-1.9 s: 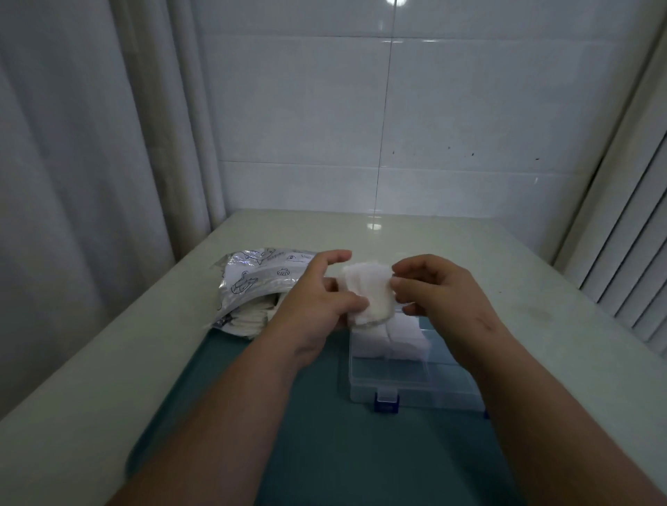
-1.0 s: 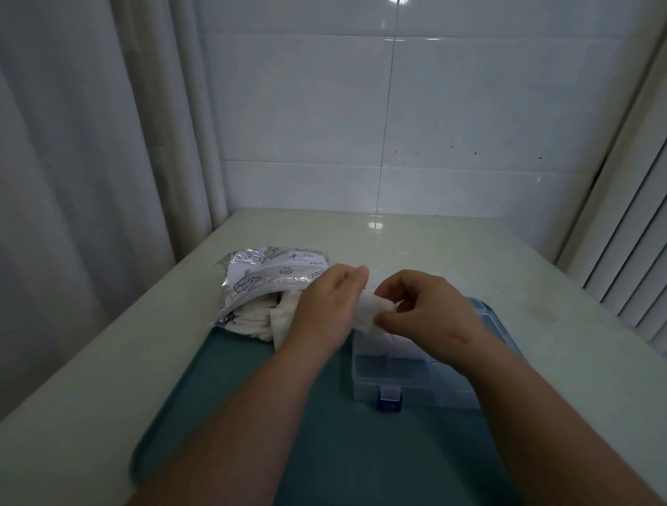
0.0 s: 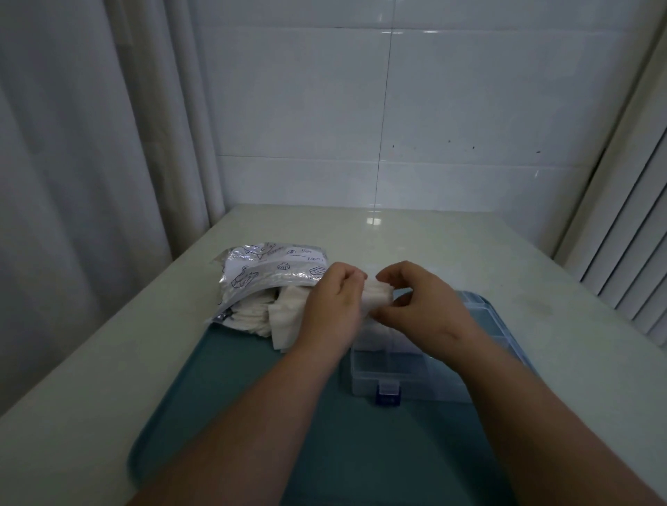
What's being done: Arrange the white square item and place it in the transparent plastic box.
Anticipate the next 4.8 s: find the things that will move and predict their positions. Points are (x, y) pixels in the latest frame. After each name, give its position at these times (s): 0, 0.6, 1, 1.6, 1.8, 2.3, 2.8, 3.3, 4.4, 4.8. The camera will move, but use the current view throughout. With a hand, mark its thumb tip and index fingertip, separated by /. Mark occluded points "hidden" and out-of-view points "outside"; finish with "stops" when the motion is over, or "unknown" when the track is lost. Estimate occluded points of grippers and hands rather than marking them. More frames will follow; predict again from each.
stack of white cotton squares: (374, 300) (381, 289) (390, 275) (441, 296) (447, 314) (445, 335) (442, 333) (442, 333) hidden hidden
left hand: (358, 271)/(367, 277) (369, 258)/(368, 256) (379, 275)/(359, 249) (432, 284)/(431, 285) (433, 289)/(436, 289) (446, 319)/(433, 311) (442, 325)/(430, 311) (442, 323)/(429, 314) (346, 283)/(360, 278) (301, 306)/(308, 282)
right hand: (367, 308)/(374, 277) (381, 290)/(396, 267) (403, 269)/(414, 260) (448, 286)/(452, 274) (454, 299)/(445, 298) (457, 333)/(443, 318) (450, 333)/(440, 319) (447, 329)/(453, 320) (397, 293)/(387, 280) (376, 303)/(368, 288)

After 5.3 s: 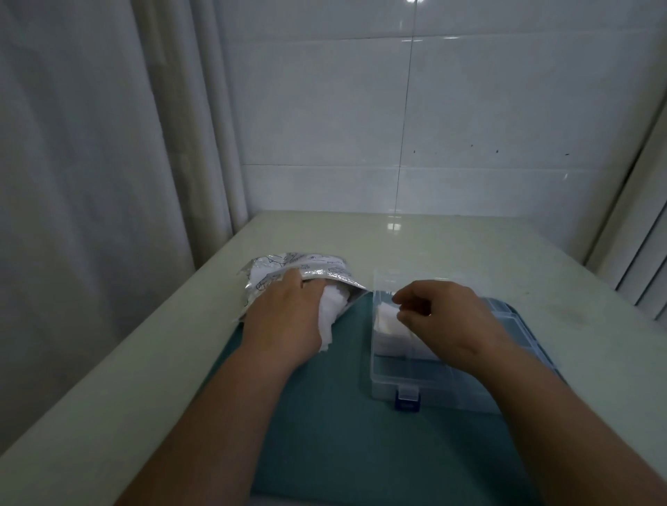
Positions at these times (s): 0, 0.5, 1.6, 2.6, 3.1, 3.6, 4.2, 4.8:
stack of white cotton squares: (328, 315) (338, 324) (417, 282) (414, 293) (413, 293) (410, 290) (397, 301) (396, 313)
left hand: (316, 326)/(321, 276) (333, 321)/(324, 314) (392, 274)/(396, 277) (392, 291)/(396, 279) (390, 292)/(396, 279) (400, 295)/(390, 274) (371, 257)/(379, 264) (372, 273)/(383, 285)
right hand: (398, 308)/(390, 291) (398, 306)/(390, 292) (431, 279)/(423, 270) (418, 279)/(428, 268) (418, 279)/(429, 268) (417, 278)/(427, 269) (403, 298)/(413, 280) (387, 312)/(400, 294)

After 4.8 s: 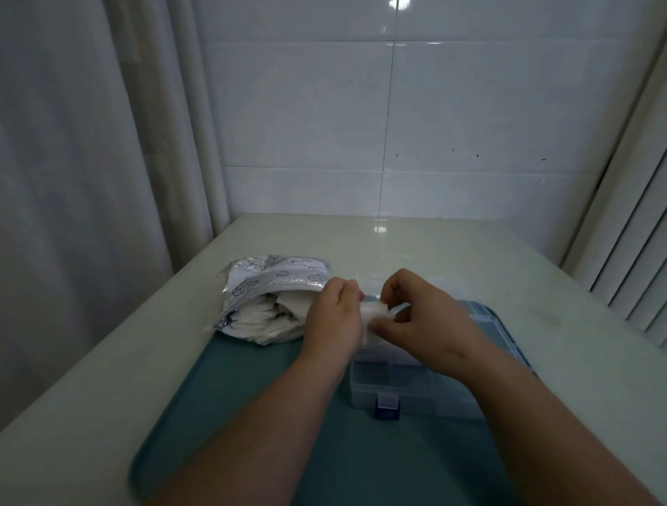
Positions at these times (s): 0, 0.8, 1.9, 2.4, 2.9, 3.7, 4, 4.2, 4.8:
stack of white cotton squares: (374, 320) (420, 291) (486, 338) (483, 348) (482, 351) hidden hidden hidden hidden
left hand: (352, 278)/(364, 290) (405, 278)/(387, 265) (468, 323)/(470, 319) (473, 336)/(455, 319) (474, 336)/(464, 325) (318, 325)/(319, 305) (328, 329)/(327, 293) (316, 328)/(315, 287) (311, 324)/(313, 295)
right hand: (367, 318)/(380, 300) (430, 281)/(444, 275) (488, 326)/(490, 319) (490, 338)/(489, 319) (484, 344)/(494, 326) (407, 314)/(394, 308) (397, 312)/(384, 302) (398, 311)/(384, 301) (391, 313)/(381, 304)

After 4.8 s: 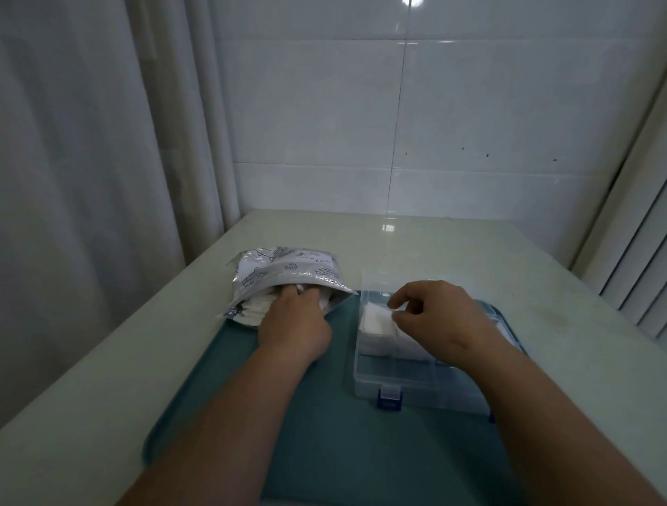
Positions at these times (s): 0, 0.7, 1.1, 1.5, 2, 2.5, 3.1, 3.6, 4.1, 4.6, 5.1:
stack of white cotton squares: (315, 296) (339, 281) (365, 287) (383, 291) (384, 289) (386, 289) (379, 290) (381, 290) (383, 290) (380, 295) (381, 300)
left hand: (317, 317)/(320, 289) (341, 290)/(344, 288) (371, 297)/(352, 282) (356, 290)/(357, 282) (354, 293)/(344, 271) (352, 293)/(342, 273) (364, 304)/(354, 279) (363, 299)/(359, 280) (361, 293)/(359, 277) (363, 295)/(356, 275) (375, 302)/(361, 275)
right hand: (395, 307)/(386, 298) (399, 298)/(391, 291) (393, 271)/(392, 272) (401, 286)/(403, 280) (398, 285)/(401, 271) (399, 284)/(402, 269) (389, 284)/(396, 263) (389, 283)/(397, 267) (392, 282)/(397, 268) (386, 287)/(390, 273) (386, 289)/(395, 272)

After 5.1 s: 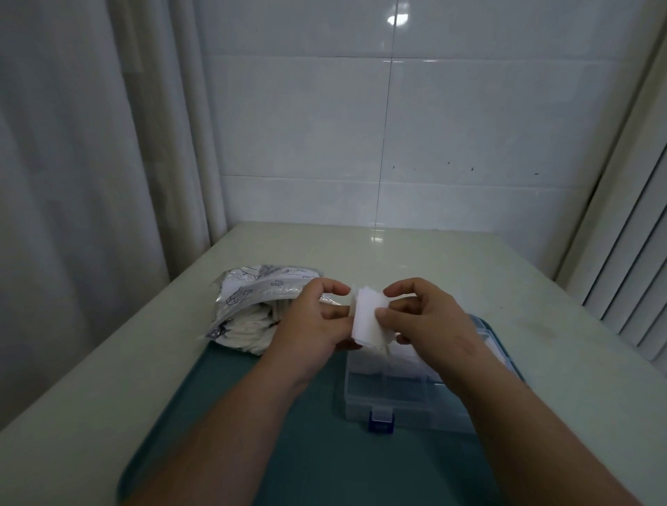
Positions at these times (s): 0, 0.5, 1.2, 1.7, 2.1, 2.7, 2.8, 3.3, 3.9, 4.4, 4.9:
stack of white cotton squares: (371, 319) (368, 329) (372, 313) (372, 317) (367, 317) (357, 338) (356, 338) (354, 336) (361, 344) (369, 308) (376, 332)
left hand: (366, 319)/(351, 292) (359, 316)/(347, 292) (361, 322)/(350, 293) (358, 322)/(356, 292) (357, 319)/(350, 285) (344, 299)/(352, 306) (329, 309)/(348, 308) (334, 294)/(346, 302) (344, 299)/(352, 321) (362, 314)/(348, 285) (362, 315)/(349, 312)
right hand: (376, 306)/(385, 289) (362, 314)/(372, 300) (381, 297)/(390, 282) (374, 302)/(386, 290) (379, 297)/(389, 285) (356, 339)/(357, 316) (354, 340)/(362, 309) (356, 334)/(359, 313) (360, 335)/(365, 322) (383, 310)/(393, 304) (379, 327)/(393, 322)

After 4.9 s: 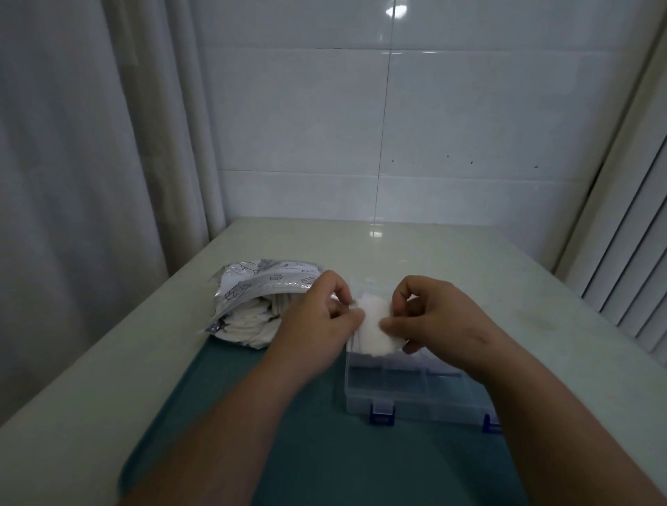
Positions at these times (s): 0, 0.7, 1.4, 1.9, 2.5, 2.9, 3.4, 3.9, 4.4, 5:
stack of white cotton squares: (375, 324) (373, 366) (375, 379) stops
left hand: (361, 309)/(348, 305) (357, 348)/(367, 349) (364, 369)/(369, 357) (364, 365)/(374, 352) (357, 367)/(372, 357) (366, 339)/(368, 337) (273, 323)/(273, 305) (270, 330)/(273, 305) (275, 324)/(278, 296) (334, 300)/(336, 310)
right hand: (379, 320)/(392, 315) (379, 365)/(382, 358) (384, 374)/(383, 369) (381, 382)/(373, 373) (378, 381)/(369, 371) (386, 354)/(382, 360) (380, 337)/(377, 341) (372, 334)/(376, 340) (368, 332)/(376, 340) (378, 315)/(379, 319)

